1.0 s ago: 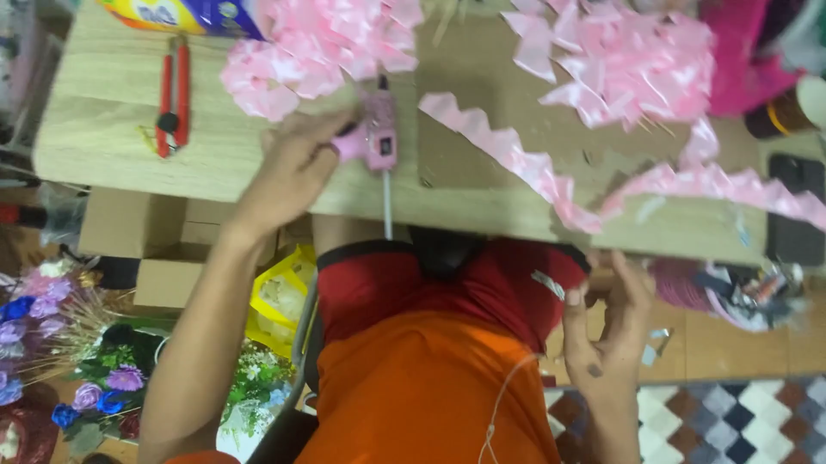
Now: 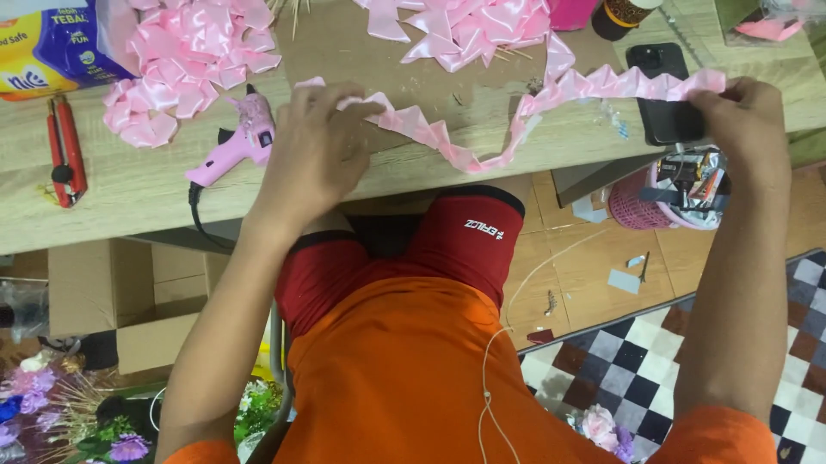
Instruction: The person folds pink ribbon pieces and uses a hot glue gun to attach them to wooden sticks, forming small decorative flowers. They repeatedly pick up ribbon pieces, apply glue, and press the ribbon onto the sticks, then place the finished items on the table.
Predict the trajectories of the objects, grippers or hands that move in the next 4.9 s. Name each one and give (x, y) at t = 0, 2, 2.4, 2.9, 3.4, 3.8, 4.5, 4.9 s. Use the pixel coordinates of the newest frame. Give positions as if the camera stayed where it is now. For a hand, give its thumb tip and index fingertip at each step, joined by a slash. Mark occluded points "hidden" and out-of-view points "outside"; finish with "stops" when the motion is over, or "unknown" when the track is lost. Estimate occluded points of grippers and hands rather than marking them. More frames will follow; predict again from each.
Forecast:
long folded pink ribbon strip: (503, 157) (481, 81) (455, 83) (422, 69) (408, 56) (402, 18) (574, 1) (286, 165)
left hand: (361, 143)/(378, 111) (408, 75)/(433, 87) (348, 46)/(362, 49) (315, 108)/(334, 91) (313, 96)/(309, 96) (278, 46)/(296, 23) (310, 163)/(325, 154) (249, 126)/(314, 138)
right hand: (692, 91)/(702, 98) (460, 106)/(453, 62) (420, 91)/(446, 94) (389, 66)/(388, 59) (379, 59)/(377, 49) (434, 34)/(443, 22) outside (314, 234)/(306, 207)

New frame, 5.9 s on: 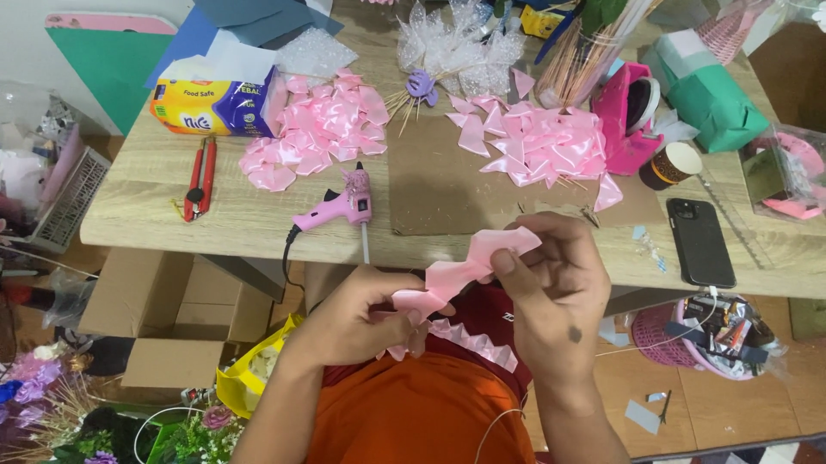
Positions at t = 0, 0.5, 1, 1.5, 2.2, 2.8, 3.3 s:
long folded pink ribbon strip: (432, 290) (402, 297) (387, 313) (400, 281) (452, 271) (382, 283) (388, 280)
thin wooden skewer: hidden hidden hidden hidden hidden (573, 191) (608, 219)
left hand: (415, 320)/(445, 317) (381, 233)/(360, 260) (52, 257)/(86, 288) (130, 273)/(130, 277) (468, 277)/(479, 270) (381, 254)/(386, 255) (408, 239)/(416, 238)
right hand: (498, 257)/(524, 227) (476, 272)/(507, 246) (473, 274)/(480, 268) (488, 250)/(502, 255) (517, 265)/(504, 261) (591, 203)/(601, 206) (624, 266)/(623, 268)

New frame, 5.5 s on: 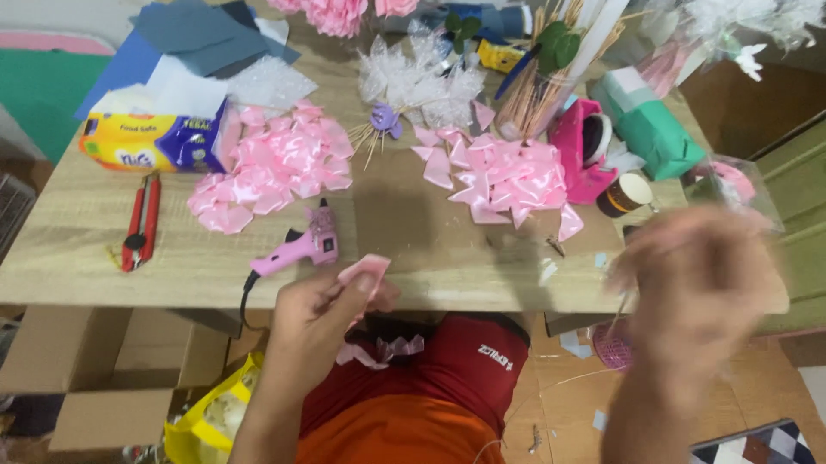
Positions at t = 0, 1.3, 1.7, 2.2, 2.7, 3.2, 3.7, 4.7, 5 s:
pink hot glue gun: (307, 245) (307, 245) (307, 245) (312, 242) (346, 339) (360, 344) stops
long folded pink ribbon strip: (361, 316) (365, 317) (354, 336) (384, 316) (409, 312) (419, 317) stops
thin wooden skewer: (619, 307) hidden (461, 249) stops
left hand: (372, 281)/(393, 291) (365, 301)/(377, 328) (356, 293)/(354, 285) (293, 269)/(294, 225) (340, 323)/(333, 319) (348, 334)/(351, 331) (348, 335)/(347, 336) (342, 339)/(345, 341) (353, 340)/(351, 333)
right hand: (672, 223)/(665, 241) (402, 294)/(396, 288) (392, 242)/(382, 230) (395, 297)/(394, 270) (417, 296)/(409, 290) (422, 294)/(420, 293) (425, 291)/(421, 291) (430, 294)/(428, 292) (423, 293)/(420, 293)

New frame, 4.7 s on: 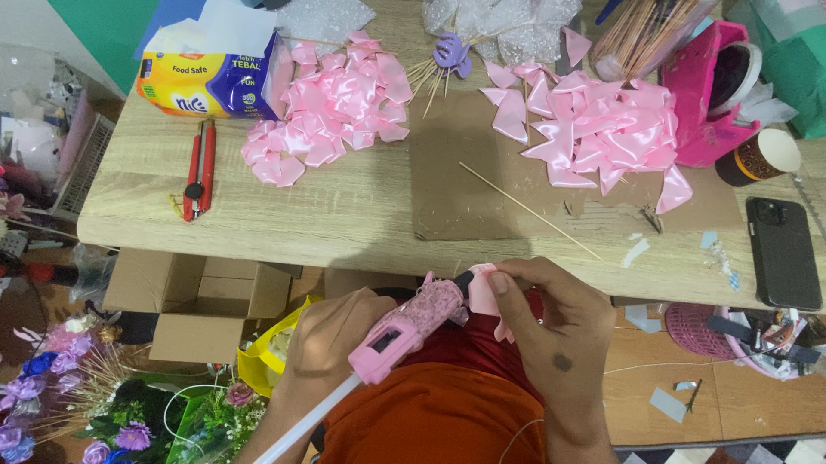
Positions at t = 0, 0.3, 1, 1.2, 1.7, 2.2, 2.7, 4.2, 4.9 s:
pink hot glue gun: (408, 329) (413, 331) (421, 339) (437, 349) (378, 206) (375, 208) (375, 218) stops
long folded pink ribbon strip: (484, 296) (482, 301) (488, 294) (542, 304) (555, 322) (540, 321) (559, 324) (519, 369) (511, 363)
thin wooden skewer: (530, 210) (530, 210) (530, 210) (530, 210) (530, 210) (530, 210) (530, 210) (593, 216) (593, 220)
left hand: (392, 316)/(394, 318) (404, 320)/(401, 311) (415, 324)/(404, 308) (389, 299)/(416, 301) (357, 230)/(360, 185) (334, 218)/(342, 202) (467, 206)/(496, 192) (547, 316)/(545, 315) (545, 306)/(548, 302)
right hand: (495, 276)/(492, 273) (486, 274)/(483, 274) (485, 267)/(474, 261) (564, 256)/(552, 262) (619, 280)/(598, 275) (587, 278)/(569, 274) (586, 280)/(576, 277) (521, 352)/(513, 356) (519, 351)/(506, 347)

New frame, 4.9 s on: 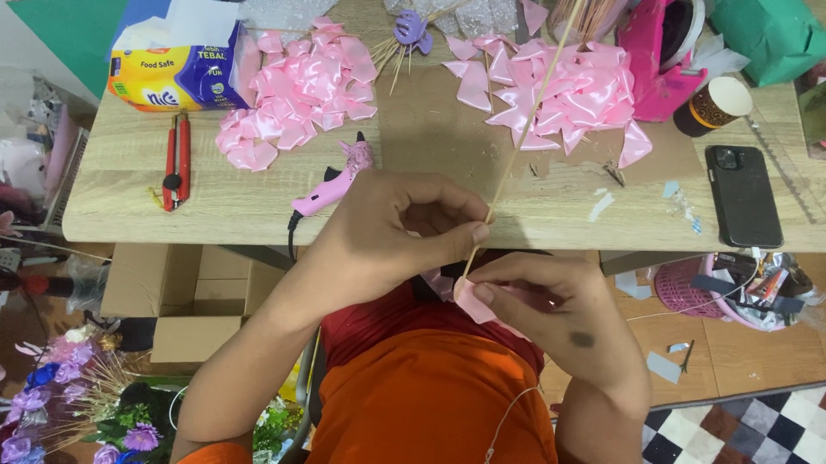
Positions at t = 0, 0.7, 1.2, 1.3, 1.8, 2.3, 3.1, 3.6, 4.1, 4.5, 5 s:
long folded pink ribbon strip: (472, 300) (470, 304) (471, 303) (471, 300) (469, 297) (481, 283) (496, 264) (508, 247) (476, 240) (482, 260) (485, 251)
thin wooden skewer: (519, 144) (514, 149) (504, 144) (505, 140) (508, 146) (505, 138) (524, 122) (657, 199) (513, 258) (519, 300) (536, 271)
left hand: (487, 232)/(492, 231) (485, 233)/(489, 226) (481, 229)/(486, 222) (480, 228)/(486, 217) (483, 231)/(491, 220) (477, 217)/(486, 210) (464, 182)/(480, 205) (540, 242)/(547, 220) (484, 222)/(484, 233) (507, 261)/(505, 271) (520, 258)/(531, 244)
right hand: (479, 288)/(467, 286) (478, 295)/(468, 289) (477, 292)/(468, 286) (478, 289)/(469, 282) (463, 297)/(452, 295) (473, 290)/(467, 254) (499, 255)/(555, 247) (560, 229)/(589, 197) (464, 331)/(450, 296) (542, 300)/(529, 270) (534, 279)/(520, 277)

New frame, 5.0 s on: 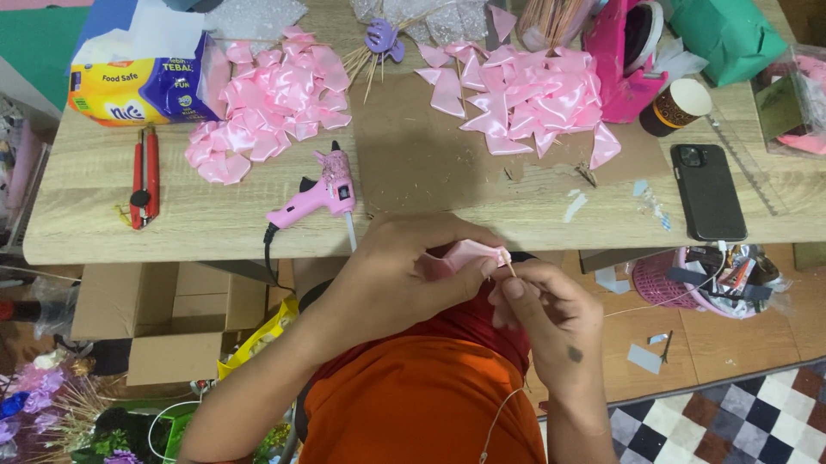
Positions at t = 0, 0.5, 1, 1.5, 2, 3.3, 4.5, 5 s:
long folded pink ribbon strip: (462, 258) (449, 256) (453, 252) (453, 252) (455, 248) (464, 243) (456, 241) (439, 211)
thin wooden skewer: (514, 275) (499, 270) (501, 263) (502, 263) (502, 258) (508, 255) (514, 262) (496, 187)
left hand: (494, 265)/(505, 251) (479, 258)/(492, 256) (481, 256)/(494, 256) (484, 252)/(494, 259) (482, 247)/(493, 256) (489, 247)/(499, 249) (483, 250)/(501, 240) (457, 201)/(460, 158)
right hand: (511, 283)/(498, 281) (506, 281)/(488, 280) (510, 276)/(488, 277) (509, 276)/(491, 280) (511, 269)/(492, 272) (515, 271)/(500, 270) (522, 275)/(505, 272) (508, 202)/(504, 196)

